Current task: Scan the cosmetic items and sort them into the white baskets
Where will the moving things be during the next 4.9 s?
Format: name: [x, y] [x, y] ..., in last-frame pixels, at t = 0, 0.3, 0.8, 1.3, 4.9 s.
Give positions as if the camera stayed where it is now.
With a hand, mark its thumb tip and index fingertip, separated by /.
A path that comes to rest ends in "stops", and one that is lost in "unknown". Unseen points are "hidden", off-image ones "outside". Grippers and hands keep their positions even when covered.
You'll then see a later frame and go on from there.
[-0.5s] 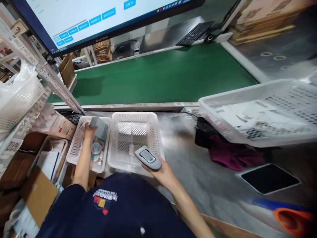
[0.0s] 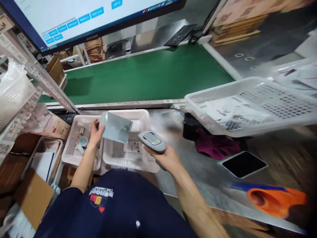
grey handheld barcode scanner: [152, 141] [141, 149] [125, 162] [150, 167] [145, 140]
flat grey-blue cosmetic box: [116, 128] [124, 139] stops
round blue-lidded jar: [83, 141] [92, 145] [111, 141] [119, 122] [119, 122]
round blue-lidded jar: hidden hidden [83, 142] [95, 141] [133, 122]
left hand: [102, 125]/[97, 119] [95, 149]/[93, 138] [109, 146]/[108, 133] [98, 137]/[98, 128] [127, 113]/[131, 117]

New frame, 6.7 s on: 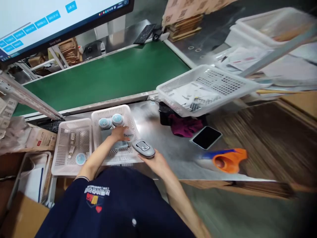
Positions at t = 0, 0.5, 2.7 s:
grey handheld barcode scanner: [126, 137] [133, 139] [124, 153]
round blue-lidded jar: [109, 127] [113, 131] [104, 122]
left hand: [129, 140]/[129, 131] [114, 140]/[114, 140] [82, 160]/[75, 150]

